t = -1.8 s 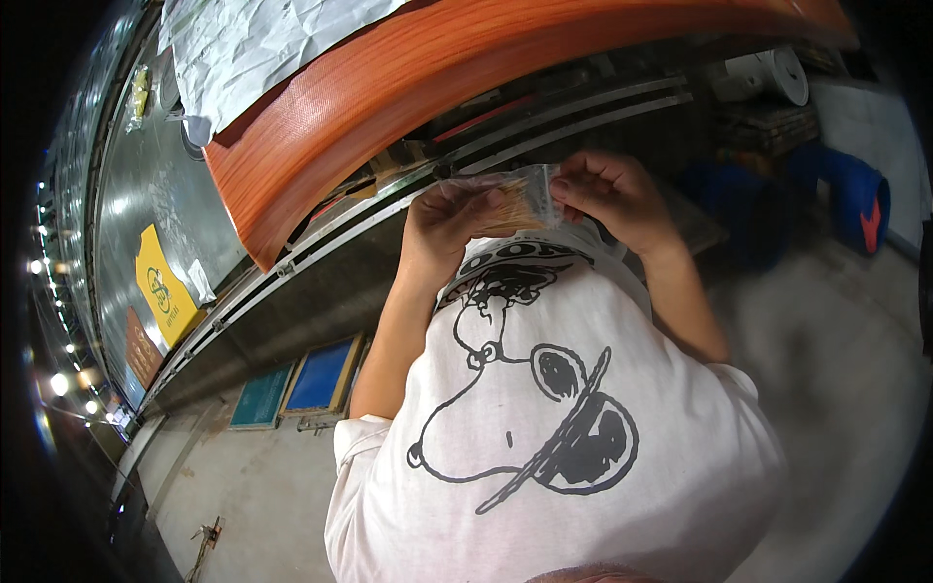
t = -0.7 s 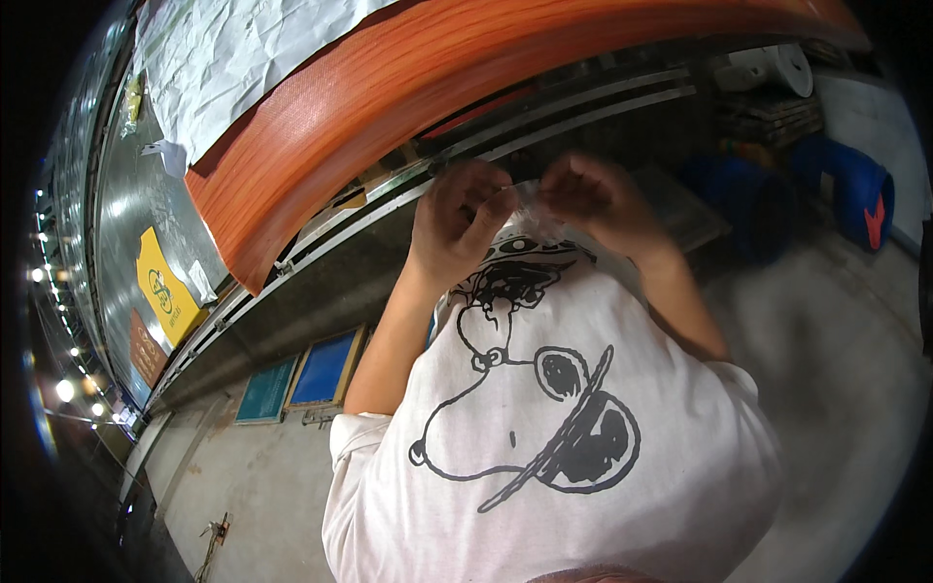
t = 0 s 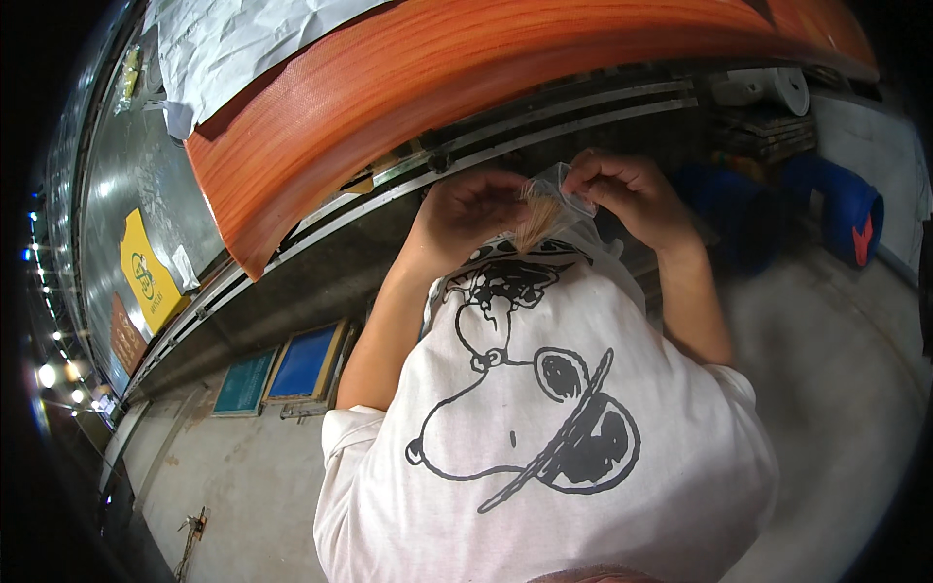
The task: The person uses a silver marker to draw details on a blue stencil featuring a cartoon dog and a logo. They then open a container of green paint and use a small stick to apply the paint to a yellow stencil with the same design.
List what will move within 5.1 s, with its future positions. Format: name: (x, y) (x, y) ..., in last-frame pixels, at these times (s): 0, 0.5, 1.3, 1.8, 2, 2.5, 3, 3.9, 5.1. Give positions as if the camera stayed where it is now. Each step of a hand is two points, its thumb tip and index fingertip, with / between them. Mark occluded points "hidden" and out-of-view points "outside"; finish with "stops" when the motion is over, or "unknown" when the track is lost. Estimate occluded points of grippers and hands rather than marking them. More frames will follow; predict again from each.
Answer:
clear plastic bag of toothpicks: (542, 210) (537, 213) (537, 207) (539, 194) (549, 182) (543, 121) (579, 139) hidden hidden
left hand: (523, 208)/(524, 188) (520, 198)/(526, 188) (529, 198)/(534, 189) (521, 186)/(528, 174) (514, 176)/(522, 163) (512, 139)/(518, 120) (564, 131)/(563, 122) (519, 123)/(507, 93) (327, 215)/(341, 200)
right hand: (579, 193)/(569, 191) (575, 206)/(568, 196) (567, 189)/(561, 177) (570, 170)/(561, 163) (593, 158)/(589, 149) (577, 138)/(569, 132) (604, 139)/(598, 132) (578, 52)/(577, 30) outside

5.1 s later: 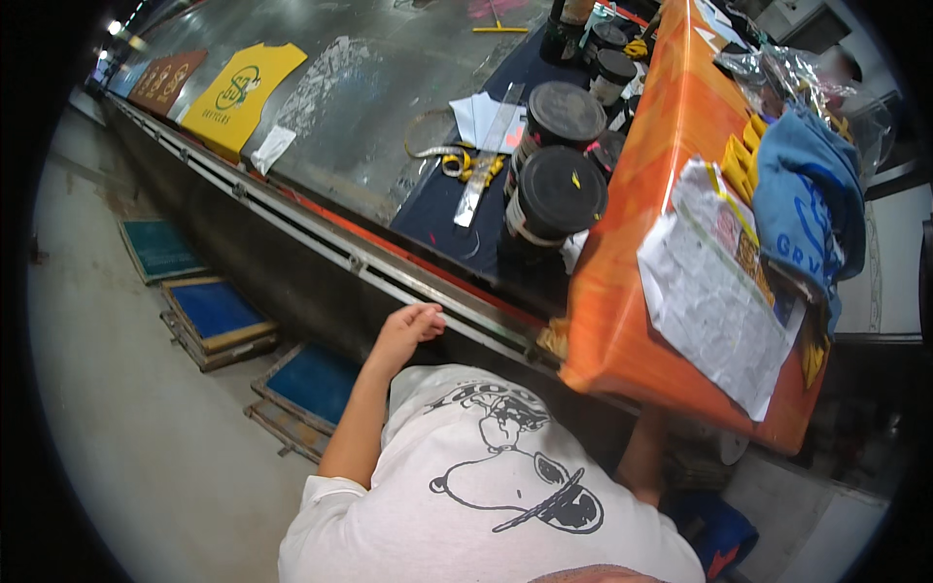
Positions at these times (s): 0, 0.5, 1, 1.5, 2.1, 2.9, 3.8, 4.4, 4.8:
black jar with yellow-stained rim: (574, 10) (574, 10) outside (628, 14) (626, 37) stops
black jar of green paint: (563, 44) (563, 44) (563, 44) (563, 44) (563, 44) (547, 48) (382, 171) (391, 167) (391, 170)
black lid with green paint inside: hidden hidden hidden (576, 28) (576, 28) (549, 31) (391, 153) stops
left hand: (433, 307)/(442, 307) (509, 57)/(499, 43) (600, 27)/outside (639, 39)/(622, 14) (583, 72)/(560, 51) (552, 62)/(538, 50) (390, 215)/(400, 162) stops
right hand: (690, 356)/(689, 348) (620, 485)/(625, 477) (399, 509)/(416, 514) (359, 492)/(372, 499) (352, 490)/(358, 486) (399, 318)/(385, 327) (376, 172)/(423, 166) (380, 177)/(416, 170) (380, 180)/(421, 177)

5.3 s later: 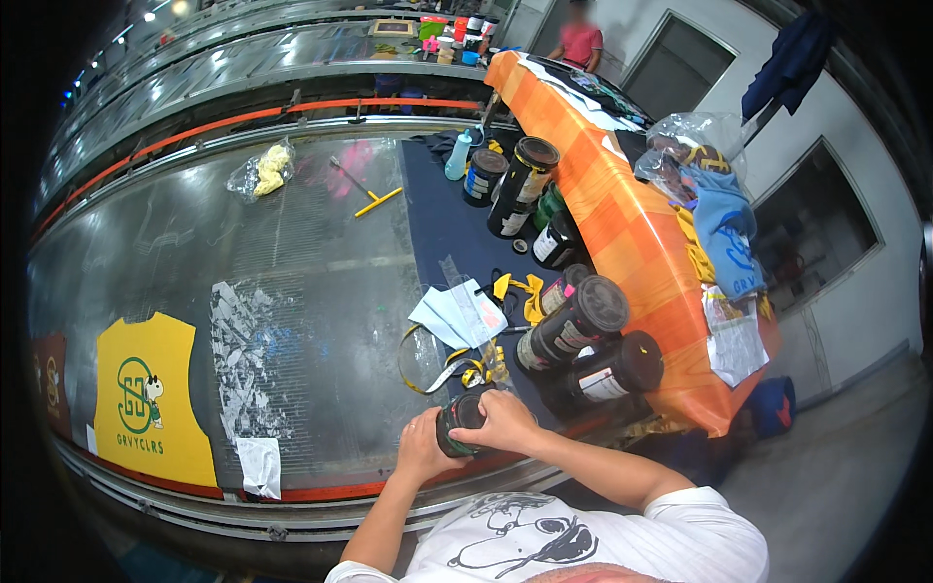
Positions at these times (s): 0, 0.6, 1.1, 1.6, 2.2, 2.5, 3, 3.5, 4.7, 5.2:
black jar of green paint: (458, 429) (460, 428) (466, 433) (455, 434) (456, 431) (453, 429) (448, 432) (448, 438) (433, 468) (307, 547)
black lid with green paint inside: (472, 415) (473, 415) (480, 422) (481, 419) (483, 420) (479, 417) (477, 423) (521, 415) (482, 426) (482, 426)
left hand: (466, 458)/(441, 411) (467, 459)/(442, 411) (465, 463)/(444, 416) (470, 458)/(451, 410) (464, 457)/(449, 406) (463, 456)/(448, 407) (458, 461)/(445, 408) (448, 470)/(429, 415) (459, 488)/(403, 452) (335, 556)/(287, 515)
right hand: (456, 436)/(489, 416) (459, 440)/(493, 416) (471, 449)/(493, 423) (474, 440)/(504, 417) (486, 446)/(511, 414) (480, 445)/(502, 416) (490, 451)/(501, 418) (547, 402)/(519, 401) (490, 452)/(483, 455) (361, 506)/(353, 508)

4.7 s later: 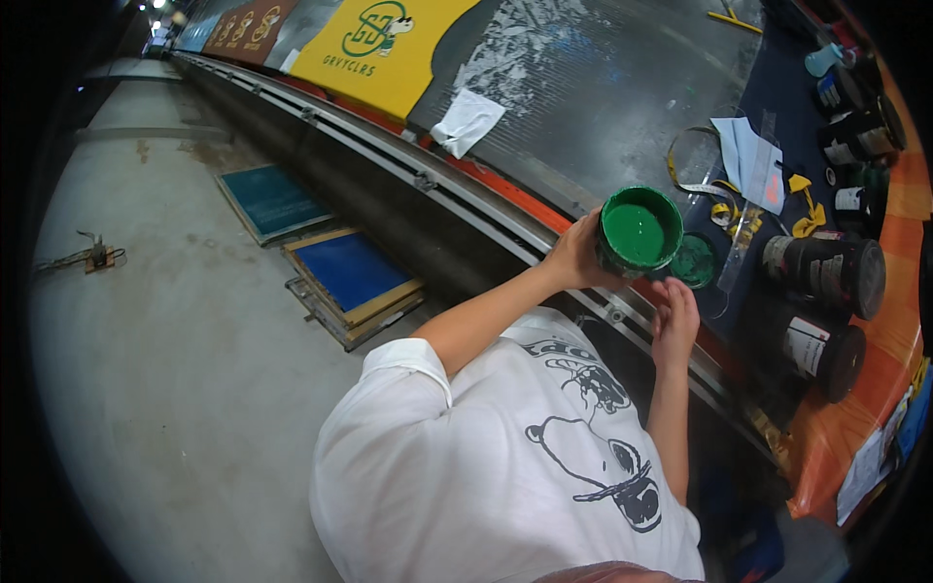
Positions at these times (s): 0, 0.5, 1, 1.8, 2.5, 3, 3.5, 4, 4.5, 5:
black jar of green paint: (636, 235) (493, 189) (349, 136) (303, 33) (322, 14) (344, 18) (339, 13) (339, 15) (323, 12) (318, 16)
left hand: (625, 282)/(617, 204) (463, 228)/(459, 158) (334, 130)/(364, 121) (302, 36)/(325, 28) (317, 19)/(336, 16) (325, 26)/(338, 21) (321, 19)/(338, 15) (321, 16)/(339, 14) (305, 25)/(322, 20) (303, 30)/(319, 29)
right hand: (678, 284)/(669, 282) (534, 211)/(524, 207) (374, 119)/(377, 119) (412, 77)/(424, 75) (405, 49)/(410, 48) (338, 5)/(337, 3) (323, 4)/(323, 1) (326, 4)/(327, 1) (368, 15)/(372, 18) (367, 25)/(370, 28)

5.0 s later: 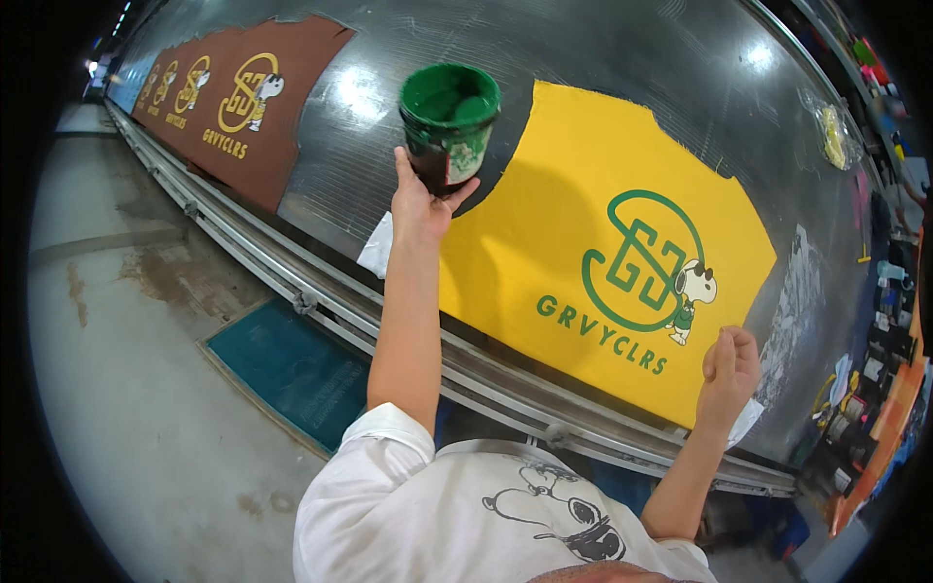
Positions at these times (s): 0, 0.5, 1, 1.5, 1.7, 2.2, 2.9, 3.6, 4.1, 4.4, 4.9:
black jar of green paint: (448, 127) (433, 139) (478, 165) (812, 406) (814, 410) (819, 421) stops
single wooden toothpick: hidden hidden (708, 460) (783, 455) (781, 452) stops
left hand: (399, 150)/(423, 146) (458, 170)/(426, 137) (516, 180)/(451, 140) (787, 418)/(805, 391) (792, 426)/(806, 404) (804, 440)/(821, 405) (820, 450)/(825, 419) (820, 449)/(824, 418) (820, 449)/(824, 417) (819, 449)/(824, 418) (868, 416)/(850, 428)
right hand: (725, 335)/(721, 334) (708, 357)/(703, 354) (712, 470)/(703, 467) (779, 462)/(779, 462) (777, 458)/(778, 458) stops

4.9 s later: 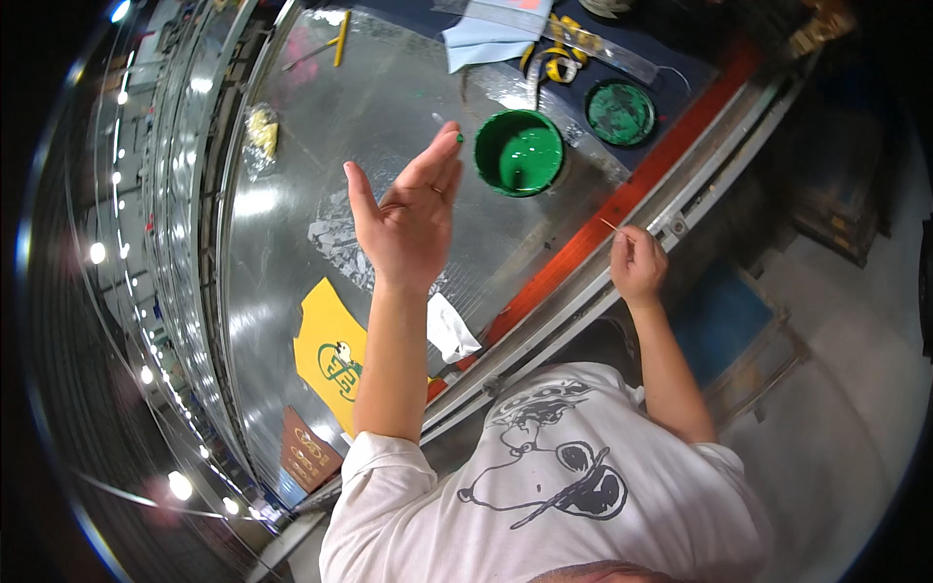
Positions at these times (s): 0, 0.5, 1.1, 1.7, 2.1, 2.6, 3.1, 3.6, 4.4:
single wooden toothpick: (611, 226) (631, 203) (464, 285) (359, 338) (364, 359) (367, 376) (367, 375) (365, 361) (371, 359)
left hand: (354, 168)/(455, 134) (356, 308)/(410, 280) (353, 421)/(364, 399) (323, 397)/(329, 386) (336, 392)/(352, 373) (344, 389)/(357, 373) (344, 390)/(358, 374) (342, 392)/(357, 377) (330, 400)/(339, 388)
right hand: (620, 234)/(622, 230) (639, 213)/(643, 207) (456, 323)/(462, 308) (365, 346)/(364, 342) (367, 360)/(362, 359) (373, 377)/(366, 376) (372, 375)/(366, 375) (370, 361)/(364, 360) (377, 360)/(371, 361)

